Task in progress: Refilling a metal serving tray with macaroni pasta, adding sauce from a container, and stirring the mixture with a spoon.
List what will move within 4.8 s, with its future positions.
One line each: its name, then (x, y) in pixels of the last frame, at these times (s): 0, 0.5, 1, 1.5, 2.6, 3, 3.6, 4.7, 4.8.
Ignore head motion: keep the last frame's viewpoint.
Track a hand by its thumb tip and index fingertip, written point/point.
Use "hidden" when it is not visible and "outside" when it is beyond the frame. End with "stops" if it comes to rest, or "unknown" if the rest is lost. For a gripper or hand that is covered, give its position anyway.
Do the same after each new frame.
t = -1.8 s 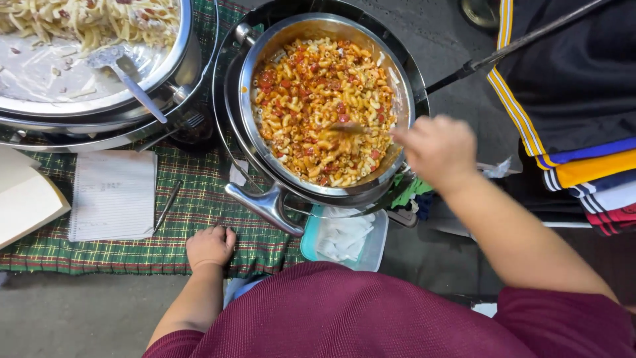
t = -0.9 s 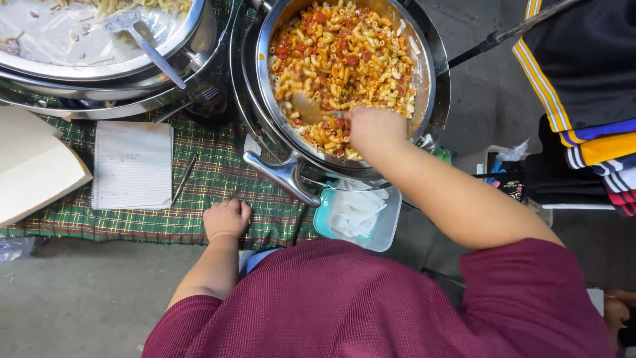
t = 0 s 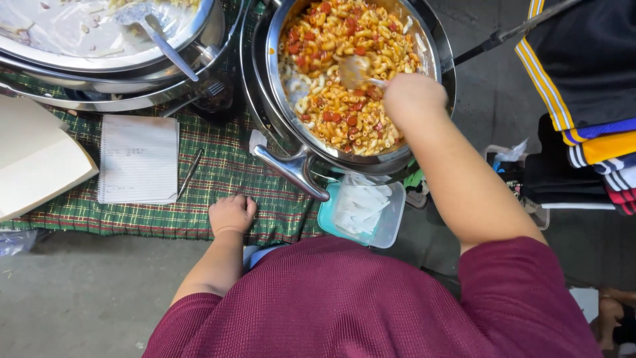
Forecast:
metal spoon: (363, 77) (333, 58) (352, 131) (405, 83) (362, 147) (397, 78) (390, 115) (415, 126) (409, 127)
right hand: (384, 86)/(400, 99) (366, 79)/(370, 90) (398, 153)/(400, 154) (436, 107)/(445, 118) (403, 157)/(403, 157) (440, 105)/(432, 104) (437, 121)/(427, 110) (421, 108)/(431, 100) (417, 106)/(426, 99)

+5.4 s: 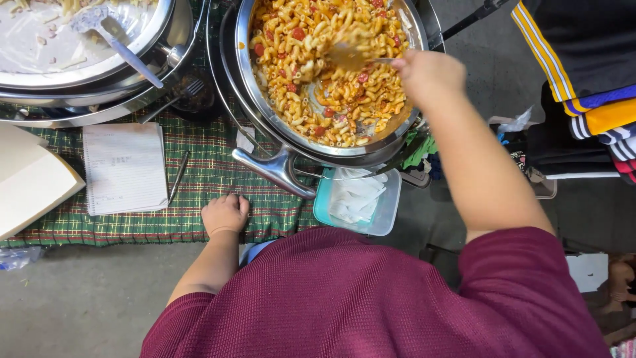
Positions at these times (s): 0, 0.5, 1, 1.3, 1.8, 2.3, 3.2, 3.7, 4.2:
metal spoon: (358, 58) (326, 89) (321, 129) (304, 60) (403, 34) outside (426, 60) (368, 76) (389, 43)
right hand: (393, 64)/(401, 79) (361, 101)/(373, 105) (365, 149)/(367, 143) (345, 92)/(344, 81) (451, 51)/(451, 58) (432, 9)/outside (457, 63)/(469, 59) (377, 80)/(384, 87) (427, 47)/(441, 48)

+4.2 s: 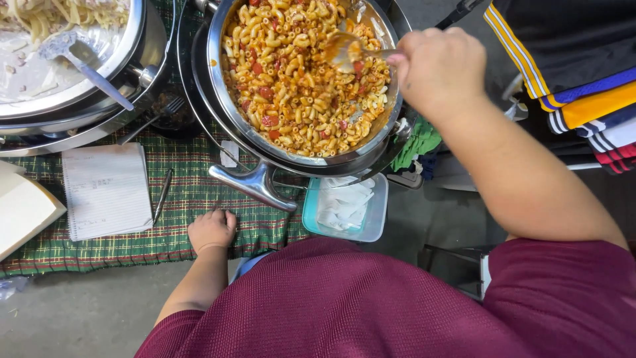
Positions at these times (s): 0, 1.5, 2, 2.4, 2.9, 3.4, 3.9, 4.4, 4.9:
metal spoon: (358, 53) (335, 56) (376, 76) (372, 31) (385, 107) (363, 51) (342, 54) (333, 77) (324, 99)
right hand: (394, 55)/(409, 55) (358, 53)/(374, 57) (401, 65)/(410, 64) (388, 57)/(397, 52) (393, 97)/(419, 90) (380, 57)/(394, 56) (396, 66)/(405, 63) unknown

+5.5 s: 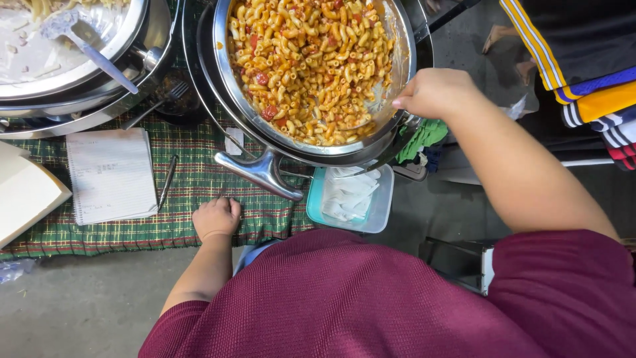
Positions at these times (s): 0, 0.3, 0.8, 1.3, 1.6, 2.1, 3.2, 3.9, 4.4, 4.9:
metal spoon: (373, 115) (362, 40) (370, 118) (314, 87) (341, 45) (332, 78) outside outside (306, 2) outside
right hand: (393, 101)/(404, 101) (393, 41)/(405, 44) (388, 102)/(394, 96) (341, 86)/(353, 91) (381, 53)/(384, 63) (379, 92)/(373, 86) outside outside outside outside

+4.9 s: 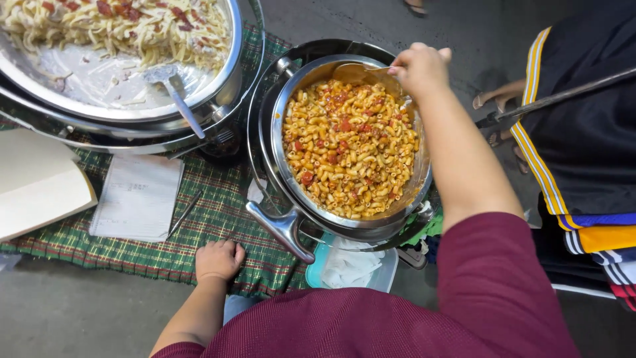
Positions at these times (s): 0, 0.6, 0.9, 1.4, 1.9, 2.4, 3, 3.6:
metal spoon: (360, 72) (357, 128) (362, 76) (368, 115) (409, 167) (395, 156) (359, 162) (325, 144)
left hand: (237, 248)/(231, 255) (237, 249)/(231, 256) (238, 249)/(232, 256) (238, 250)/(231, 258) (243, 253)/(233, 258) (245, 255)/(233, 260) (194, 319)/(182, 331) (174, 353)/outside
right hand: (386, 70)/(391, 72) (381, 113)/(386, 112) (393, 70)/(396, 69) (383, 110)/(386, 106) (443, 188)/(440, 181) (416, 174)/(415, 169) (385, 182)/(383, 176) (357, 170)/(354, 151)

